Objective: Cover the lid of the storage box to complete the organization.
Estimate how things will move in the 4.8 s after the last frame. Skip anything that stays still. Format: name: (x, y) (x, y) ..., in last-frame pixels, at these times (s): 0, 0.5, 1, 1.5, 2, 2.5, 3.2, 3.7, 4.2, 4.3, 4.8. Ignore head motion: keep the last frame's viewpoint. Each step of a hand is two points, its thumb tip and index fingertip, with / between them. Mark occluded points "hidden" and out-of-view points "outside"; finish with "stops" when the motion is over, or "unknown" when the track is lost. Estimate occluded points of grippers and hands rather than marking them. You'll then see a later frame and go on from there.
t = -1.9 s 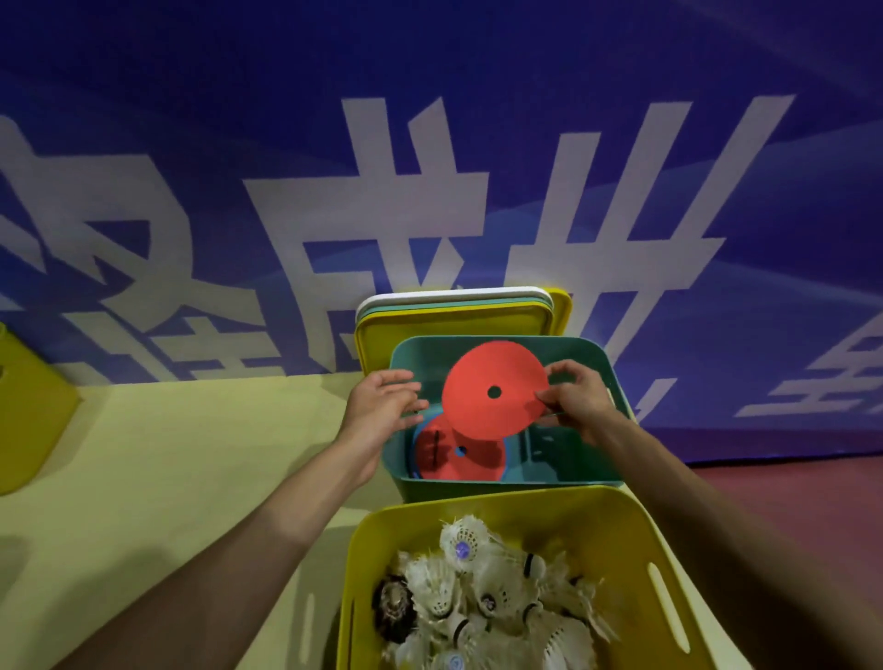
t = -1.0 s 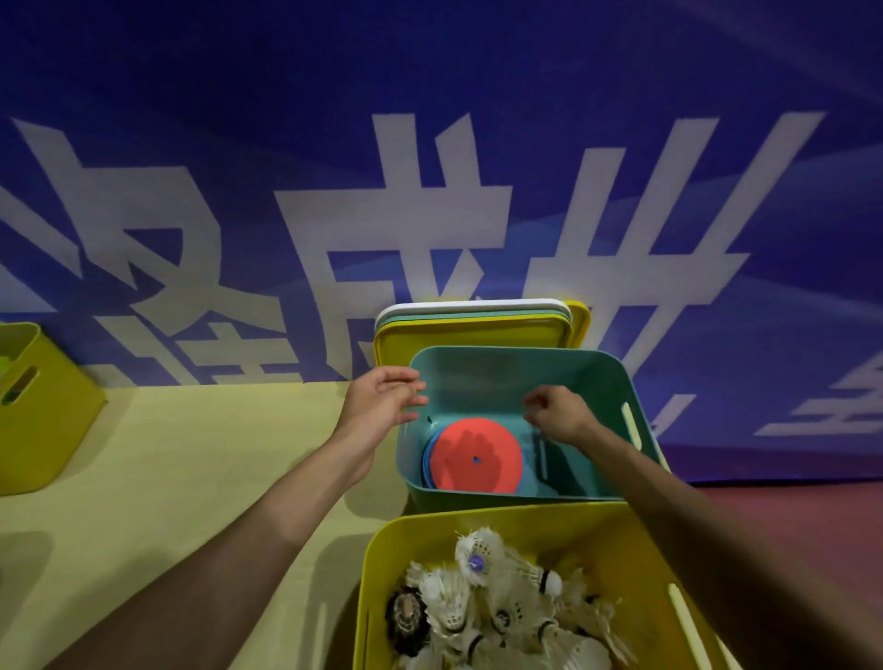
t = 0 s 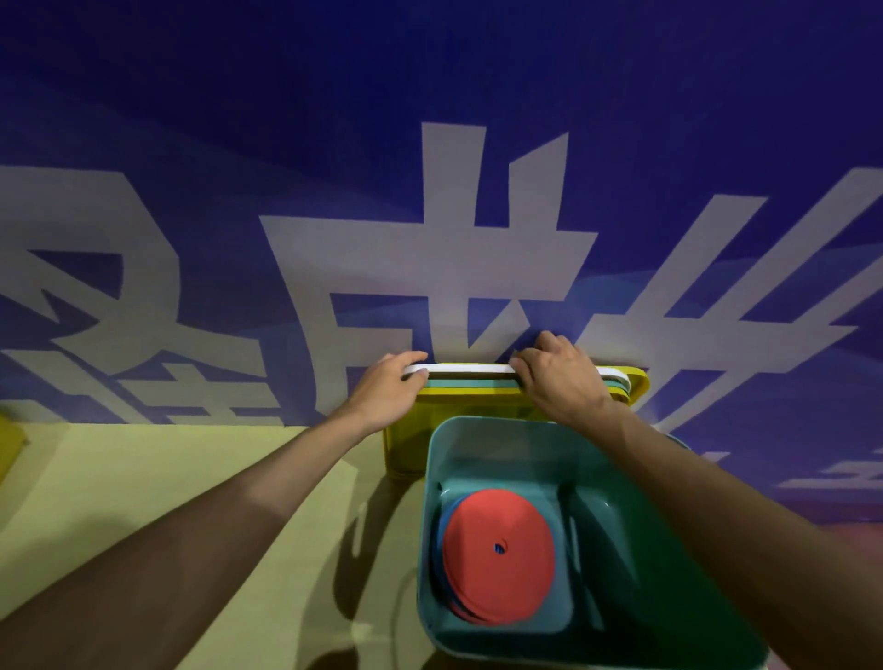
yellow box lid: (637, 383) (642, 394) (519, 368) (534, 326) (346, 320) outside outside outside outside outside outside
left hand: (424, 364)/(425, 349) (437, 365)/(434, 388) (443, 344)/(444, 347) (398, 275)/(364, 303) (37, 318)/(40, 308) unknown
right hand: (514, 355)/(519, 364) (518, 372)/(519, 378) (517, 355)/(523, 361) (545, 282)/(547, 277) (319, 353)/(321, 334) outside outside outside outside outside outside

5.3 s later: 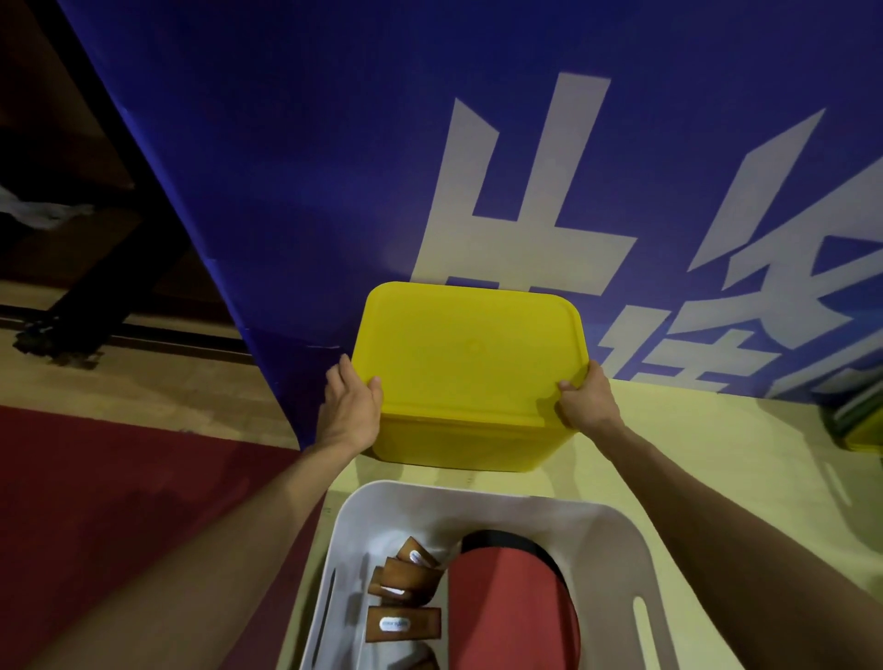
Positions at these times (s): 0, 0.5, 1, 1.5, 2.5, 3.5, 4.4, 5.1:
left hand: (375, 374)/(345, 353) (525, 378)/(525, 346) outside outside outside outside outside outside
right hand: (559, 380)/(584, 363) (660, 393)/(649, 371) outside outside outside outside outside outside

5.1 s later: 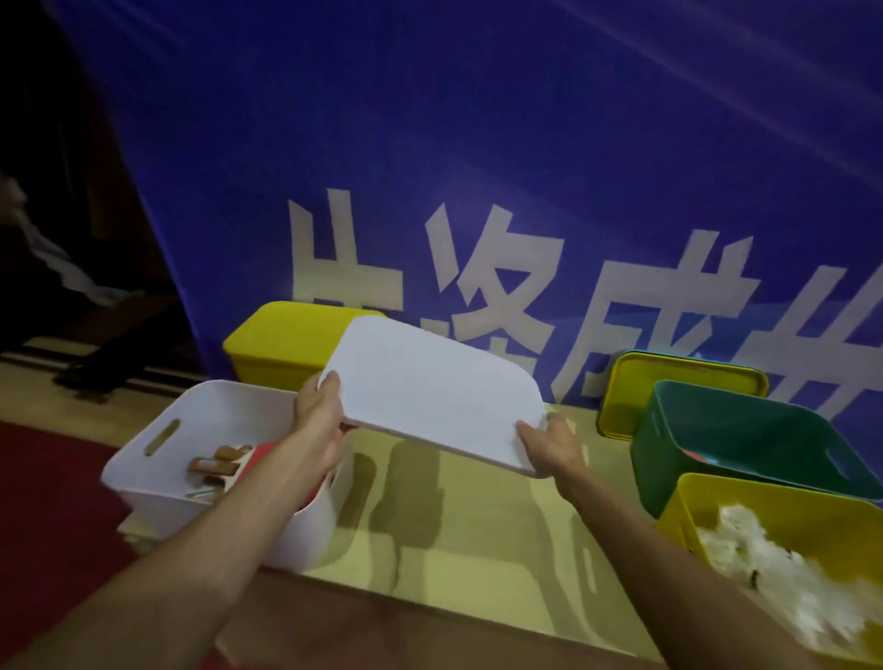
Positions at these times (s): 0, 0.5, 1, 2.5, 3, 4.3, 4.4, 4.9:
white box lid: (435, 392) (292, 408) (267, 454) (258, 468) stops
left hand: (333, 373)/(342, 368) (133, 409)/(143, 405) (110, 450)/(126, 445) (252, 459)/(267, 435) (493, 423)/(506, 410) (686, 353)/(696, 353) (690, 354)/(702, 350) (677, 367)/(682, 366)
right hand: (519, 421)/(544, 421) (347, 433)/(371, 419) (286, 472)/(317, 467) (345, 473)/(360, 461) (584, 461)/(586, 444) (745, 368)/(737, 355) (741, 360)/(729, 348) (702, 370)/(692, 356)

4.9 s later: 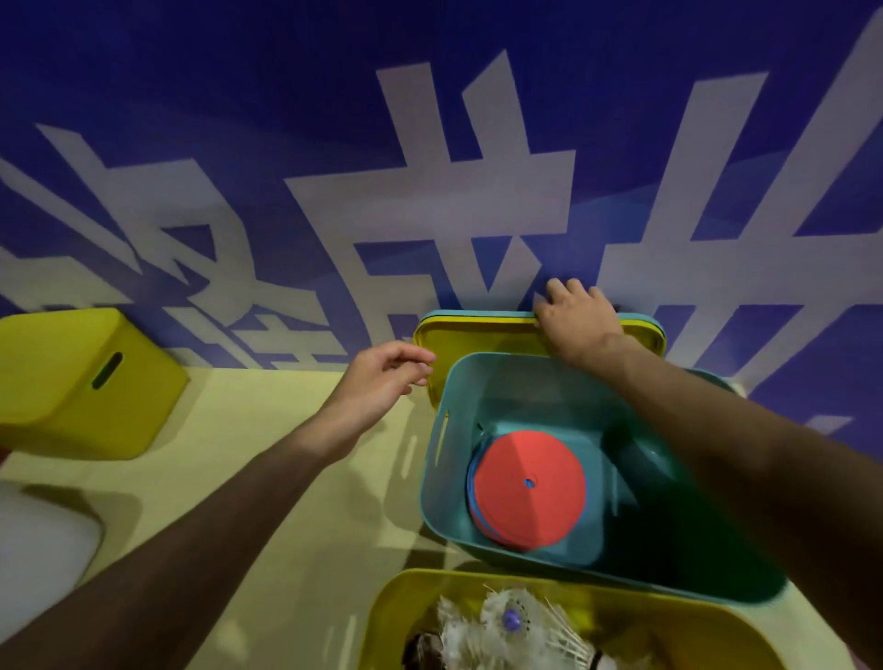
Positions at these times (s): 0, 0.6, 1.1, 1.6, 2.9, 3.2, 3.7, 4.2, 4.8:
teal green box lid: (517, 315) (543, 304) (414, 276) (292, 491) (584, 456) (587, 458) (586, 456) (581, 448) (582, 448)
left hand: (427, 366)/(439, 359) (393, 374)/(406, 364) (176, 285)/(273, 313) (132, 557)/(163, 502) (444, 476)/(443, 446) (447, 475)/(446, 449) (448, 473)/(439, 460) (447, 473)/(438, 461) (453, 477)/(431, 430)
right hand: (547, 323)/(537, 296) (543, 283)/(552, 274) (467, 220)/(468, 185) (432, 559)/(416, 509) (741, 518)/(778, 488) (741, 530)/(767, 507) (741, 533)/(786, 505) (733, 512)/(760, 479) (726, 510)/(767, 485)

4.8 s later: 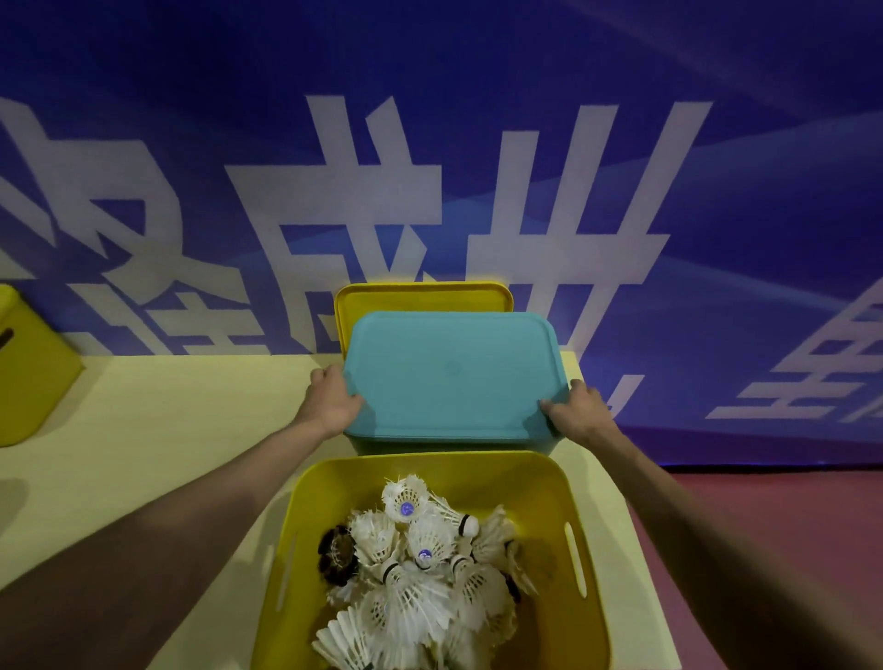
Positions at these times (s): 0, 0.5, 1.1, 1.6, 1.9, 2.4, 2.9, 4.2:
yellow box lid: (424, 300) (424, 300) (413, 306) (382, 274) (338, 241) (321, 344) (398, 471) (434, 566)
left hand: (359, 394)/(343, 365) (332, 322)/(344, 309) (272, 310)/(283, 303) (261, 294)/(276, 291) (228, 226)/(279, 262) (236, 386)/(228, 360) (243, 573)/(234, 533) (278, 620)/(281, 576)
right hand: (541, 401)/(567, 388) (454, 325)/(451, 296) (408, 289)/(403, 278) (391, 229)/(393, 234) (361, 212)/(363, 210) (366, 374)/(379, 356) (560, 484)/(602, 434) (567, 581)/(589, 564)

